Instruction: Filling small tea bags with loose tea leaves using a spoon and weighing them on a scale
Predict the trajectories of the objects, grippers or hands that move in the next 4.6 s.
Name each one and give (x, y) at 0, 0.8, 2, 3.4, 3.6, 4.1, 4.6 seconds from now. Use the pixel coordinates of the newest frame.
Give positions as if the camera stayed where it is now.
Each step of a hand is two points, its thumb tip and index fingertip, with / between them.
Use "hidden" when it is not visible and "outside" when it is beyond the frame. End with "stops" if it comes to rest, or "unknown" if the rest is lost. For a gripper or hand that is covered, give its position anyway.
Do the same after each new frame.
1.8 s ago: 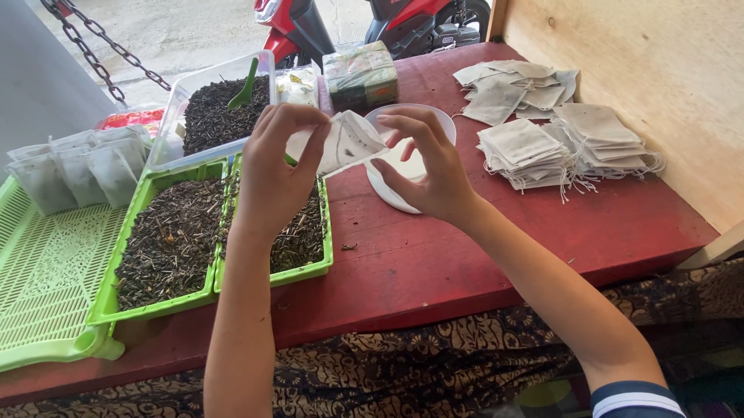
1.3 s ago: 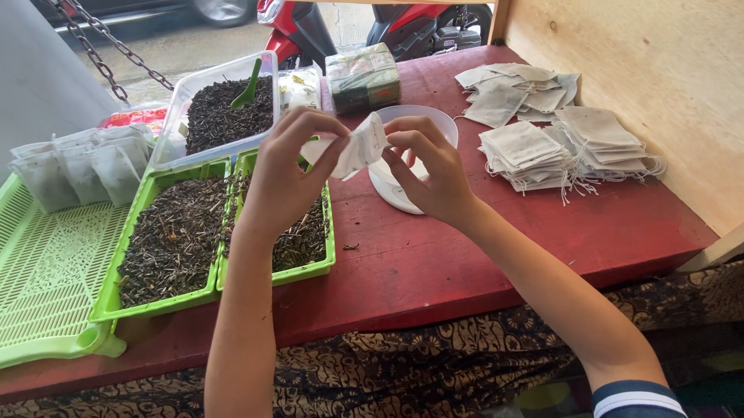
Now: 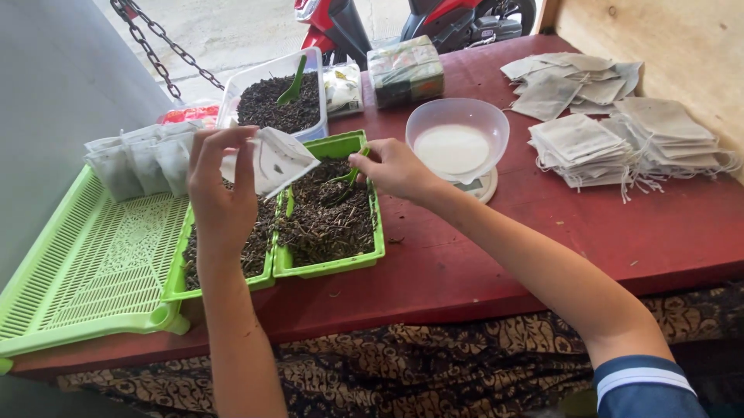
white drawstring tea bag: (277, 161) (282, 186) (289, 207) stops
green plastic spoon: (355, 170) (351, 151) (348, 161) stops
left hand: (248, 142)/(251, 127) (266, 161)/(277, 154) (272, 172)/(283, 166) (279, 177)/(283, 179) stops
right hand: (352, 157)/(353, 170) (380, 125)/(367, 137) (373, 133)/(362, 144) stops

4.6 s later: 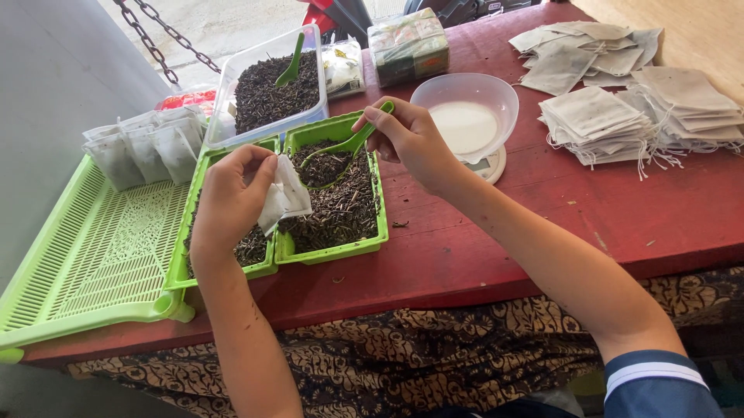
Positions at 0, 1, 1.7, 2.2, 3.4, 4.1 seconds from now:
white drawstring tea bag: (286, 194) (284, 193) (281, 196) (289, 195) (324, 152) (320, 152)
green plastic spoon: (348, 145) (344, 146) (360, 134) (367, 154) (364, 163) (364, 163)
left hand: (276, 160)/(279, 162) (272, 163)/(280, 163) (274, 159)/(275, 159) (289, 154)/(288, 156) (326, 173)/(325, 156) (312, 148)/(310, 149)
right hand: (372, 110)/(359, 126) (366, 113)/(353, 127) (375, 108)/(361, 123) (365, 136)/(360, 145) (331, 157)/(342, 160) (343, 151)/(344, 143)

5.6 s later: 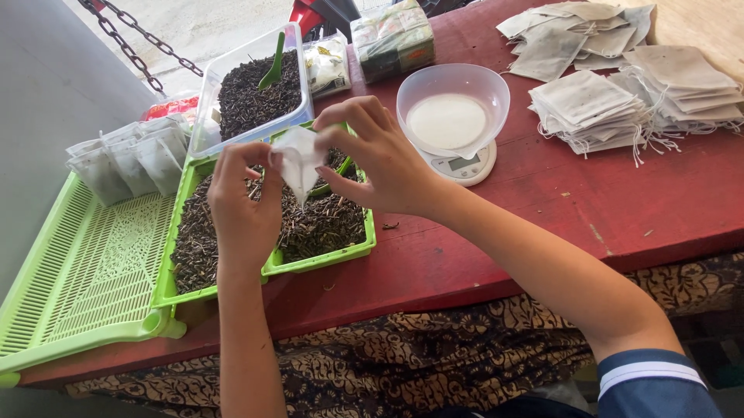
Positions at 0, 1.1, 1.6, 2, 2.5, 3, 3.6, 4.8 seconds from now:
white drawstring tea bag: (299, 160) (277, 171) (267, 169) (266, 172) stops
green plastic spoon: (338, 173) (334, 154) (335, 143) (307, 131) (315, 157) (322, 160) (318, 146) (299, 160)
left hand: (275, 155)/(271, 153) (256, 165)/(263, 162) (245, 168)/(252, 163) (252, 170)/(251, 164) (248, 169)/(254, 166) (245, 168)/(254, 164) (252, 175)/(254, 170) (256, 171)/(261, 166)
right hand: (317, 168)/(317, 152) (361, 123)/(351, 132) (360, 110)/(352, 122) (328, 119)/(322, 106) (337, 140)/(333, 148) (345, 129)/(338, 138) (353, 114)/(347, 127) (324, 129)/(320, 139)

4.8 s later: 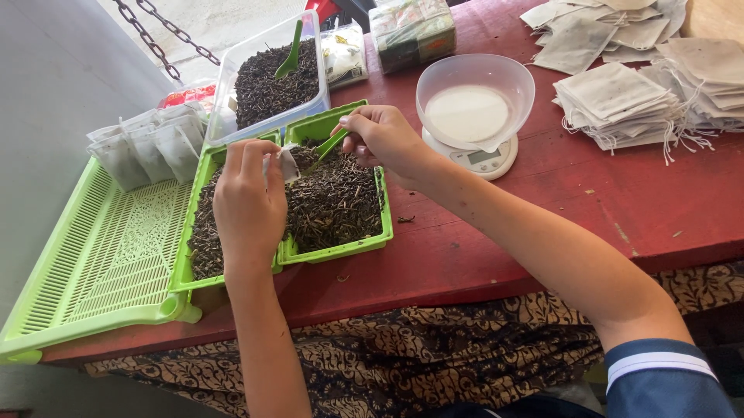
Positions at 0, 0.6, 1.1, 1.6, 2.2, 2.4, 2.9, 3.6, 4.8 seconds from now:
white drawstring tea bag: (286, 166) (303, 174) (302, 176) (306, 177) (306, 186) (311, 188) (307, 183) (303, 191) (308, 182)
green plastic spoon: (321, 150) (319, 160) (313, 152) (311, 141) (261, 129) (267, 131) (296, 131) (297, 135) (307, 131)
left hand: (275, 161)/(279, 155) (290, 162)/(291, 161) (279, 157)/(281, 157) (285, 162)/(284, 157) (284, 161)/(281, 159) (287, 165)/(284, 166) (282, 165)/(282, 159) stops
right hand: (343, 120)/(339, 130) (330, 134)/(322, 138) (314, 142)/(306, 138) (312, 138)/(308, 130) (236, 127)/(226, 115) (252, 131)/(235, 112) (283, 101)/(267, 79) (296, 148)/(292, 138) (310, 117)/(310, 105)

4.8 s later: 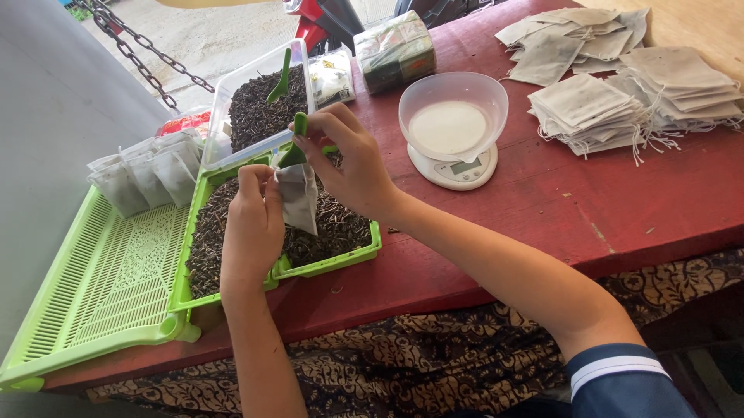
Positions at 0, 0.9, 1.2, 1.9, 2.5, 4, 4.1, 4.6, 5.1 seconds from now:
white drawstring tea bag: (298, 196) (297, 199) (300, 201) (297, 199) (300, 198) (273, 186) stops
green plastic spoon: (294, 149) (285, 156) (296, 149) (282, 158) (293, 146) (316, 116) (317, 120) (321, 143) (319, 147)
left hand: (270, 182)/(271, 179) (272, 184)/(272, 178) (277, 184)/(278, 178) (267, 185)/(275, 178) (270, 183)/(276, 176) (241, 177)/(239, 169) (240, 177)/(235, 166) (234, 177)/(230, 170) (234, 178)/(231, 169)
right hand: (296, 136)/(295, 125) (291, 155)/(284, 143) (302, 141)/(300, 130) (292, 155)/(285, 145) (307, 140)/(299, 127) (334, 103)/(335, 98) (332, 106)/(334, 99) (332, 139)/(330, 132) (336, 146)/(331, 145)

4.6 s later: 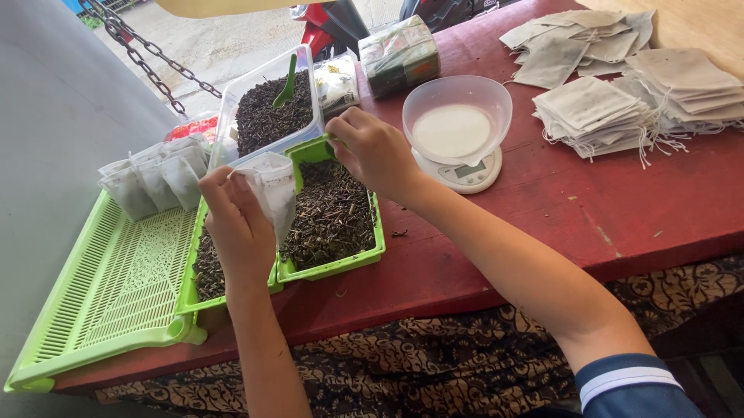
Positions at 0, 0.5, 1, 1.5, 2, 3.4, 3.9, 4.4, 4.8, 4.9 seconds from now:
white drawstring tea bag: (272, 192) (273, 191) (274, 190) (266, 186) (258, 192) (291, 202) (290, 202) (290, 198) (297, 198) (298, 197)
green plastic spoon: (325, 146) (324, 151) (337, 167) (342, 162) (339, 162) (318, 171) (312, 176) (307, 176) (301, 175) (300, 175)
left hand: (240, 181)/(236, 173) (239, 181)/(237, 172) (240, 181)/(238, 172) (234, 178)/(233, 171) (224, 183)/(222, 183) (279, 186)/(279, 189) stops
right hand: (337, 143)/(334, 136) (341, 150)/(336, 149) (341, 153)/(350, 146) (351, 138)/(361, 142) (352, 136)/(357, 145) (328, 142)/(329, 146) (314, 153)/(319, 153) (300, 157)/(311, 158) (295, 167)/(299, 159) (295, 172)/(296, 163)

